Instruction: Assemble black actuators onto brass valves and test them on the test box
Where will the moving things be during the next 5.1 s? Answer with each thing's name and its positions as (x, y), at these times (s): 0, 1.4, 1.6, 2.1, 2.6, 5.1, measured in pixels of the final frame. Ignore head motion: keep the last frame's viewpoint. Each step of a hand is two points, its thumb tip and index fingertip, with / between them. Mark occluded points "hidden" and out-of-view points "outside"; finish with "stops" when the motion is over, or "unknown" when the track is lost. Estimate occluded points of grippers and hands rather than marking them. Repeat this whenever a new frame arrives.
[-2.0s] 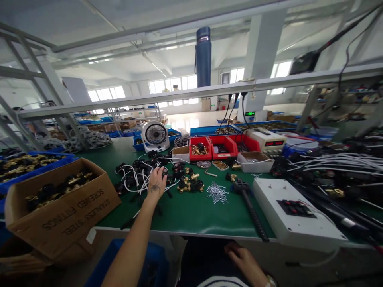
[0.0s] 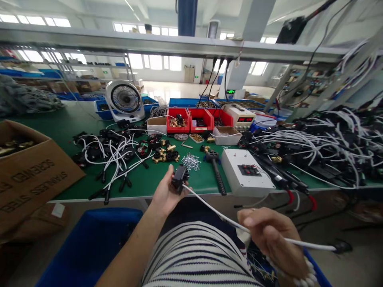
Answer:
black actuator with white cable: (179, 179) (222, 207) (223, 206) (224, 208) (224, 208) (187, 180)
white test lead with black connector: (241, 206) hidden hidden hidden hidden (232, 210)
left hand: (173, 170)/(181, 172) (198, 200)/(198, 200) (197, 197)/(196, 193) (196, 204)/(199, 200) (195, 207)/(206, 205) (223, 202)/(223, 198)
right hand: (266, 227)/(247, 226) (219, 228)/(227, 189) (222, 230)/(228, 189) (220, 231)/(232, 189) (215, 230)/(230, 190) (231, 206)/(230, 207)

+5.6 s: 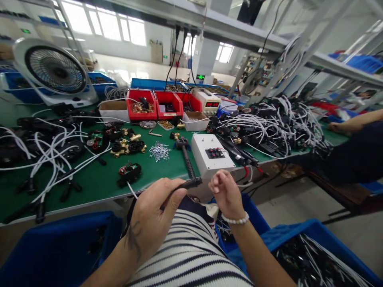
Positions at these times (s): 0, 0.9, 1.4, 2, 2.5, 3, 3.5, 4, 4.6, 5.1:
black actuator with white cable: (129, 173) (134, 173) (124, 175) (126, 175) (130, 176) (124, 175) (135, 171) (148, 188) (148, 192) (150, 174)
white test lead with black connector: (203, 192) (204, 195) (229, 182) (215, 183) (217, 186) (208, 189) (184, 202) stops
left hand: (181, 190)/(187, 186) (178, 187)/(183, 187) (183, 189)/(188, 189) (183, 192)/(187, 189) (180, 192)/(184, 190) (184, 191)/(185, 187) (141, 173)/(132, 163) (163, 203)/(151, 165) (165, 210)/(153, 170) (153, 174)/(149, 165)
right hand: (216, 176)/(212, 178) (205, 190)/(206, 192) (234, 182)/(232, 178) (221, 179)/(214, 177) (222, 184)/(215, 180) (218, 184)/(209, 185) (211, 164)/(213, 172) (204, 136)/(203, 138) (203, 138)/(203, 141) (202, 139)/(204, 141)

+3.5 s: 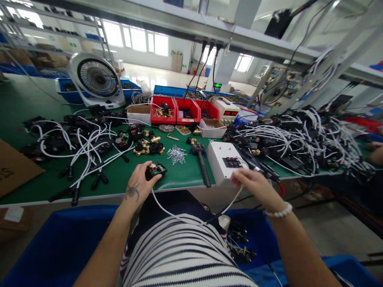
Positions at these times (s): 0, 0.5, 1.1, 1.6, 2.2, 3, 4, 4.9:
black actuator with white cable: (156, 171) (184, 189) (188, 193) (169, 176) (165, 178) hidden (168, 174) (171, 166)
brass valve with black cap: hidden hidden hidden (139, 150) (140, 149) (184, 192) (192, 195) (181, 194)
left hand: (159, 174)/(152, 163) (187, 205)/(181, 168) (191, 213)/(185, 173) (170, 177)/(167, 167) (144, 152)/(141, 145) (190, 202)/(183, 177) (173, 171)/(167, 169) (157, 162)/(167, 146)
right hand: (230, 174)/(231, 182) (222, 144)/(220, 146) (220, 147)/(220, 149) (220, 148)/(221, 149) (211, 154)/(209, 153) (185, 206)/(184, 183) (194, 206)/(188, 187) (192, 203)/(186, 186)

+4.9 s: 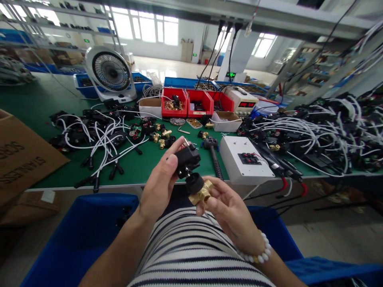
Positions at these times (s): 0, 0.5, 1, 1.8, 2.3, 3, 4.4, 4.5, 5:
black actuator with white cable: (186, 159) (196, 165) (199, 158) (176, 165) (170, 164) (187, 165) (193, 166) (192, 164) (195, 163)
brass valve with black cap: (199, 189) (204, 192) (204, 181) (183, 177) (177, 175) (195, 191) (201, 193) stops
left hand: (172, 154)/(182, 139) (192, 175)/(193, 142) (206, 187)/(190, 149) (188, 180)/(174, 159) (181, 179)/(166, 159) (202, 196)/(179, 160) (205, 196)/(184, 160) (205, 195)/(183, 158) (209, 192)/(184, 158)
right hand: (208, 198)/(202, 181) (205, 198)/(202, 177) (216, 176)/(203, 171) (202, 141)/(191, 145) (192, 155)/(194, 156) (219, 145)/(200, 140) (228, 135)/(211, 132) (227, 148)/(203, 143) (227, 140)/(206, 142)

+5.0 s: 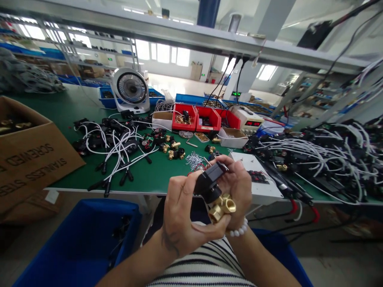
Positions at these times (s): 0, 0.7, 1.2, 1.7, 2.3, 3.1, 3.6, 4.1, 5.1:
black actuator with white cable: (209, 178) (219, 185) (176, 166) (195, 176) (164, 154) (170, 168) (158, 167) stops
brass valve with black cap: (220, 205) (226, 219) (185, 182) (204, 198) (202, 202) (198, 198) (180, 179) (180, 189) (196, 194)
short metal rod tool: (192, 144) (192, 144) (192, 144) (192, 144) (192, 144) (192, 144) (192, 144) (188, 143) (207, 193)
few small silver screws: (225, 167) (244, 173) (199, 157) hidden hidden hidden hidden hidden hidden
left hand: (220, 207)/(199, 172) (221, 223)/(203, 177) (190, 191)/(170, 163) (203, 205)/(184, 170) (144, 153)/(156, 141) (173, 163)/(166, 159) (186, 182)/(184, 175) (190, 200)/(188, 173) (203, 205)/(204, 181)
right hand: (238, 159)/(218, 159) (272, 175)/(238, 163) (200, 159)/(196, 157) (220, 185)/(196, 178) (206, 205)/(196, 189) (197, 214)/(196, 185) (185, 180)/(180, 174) (186, 143)/(188, 144) (211, 195)/(205, 191)

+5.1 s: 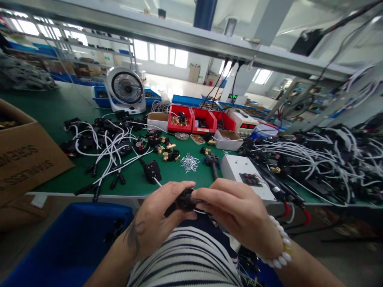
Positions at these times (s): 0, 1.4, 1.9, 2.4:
brass valve with black cap: (187, 199) (180, 198) (182, 195) (161, 188)
short metal rod tool: (196, 200) hidden hidden (254, 166)
left hand: (194, 211)/(196, 186) (183, 200)/(183, 184) (188, 202)/(187, 183) (170, 196)/(165, 177)
right hand: (201, 202)/(195, 197) (191, 199)/(184, 195) (193, 201)/(186, 194) (226, 166)/(221, 152)

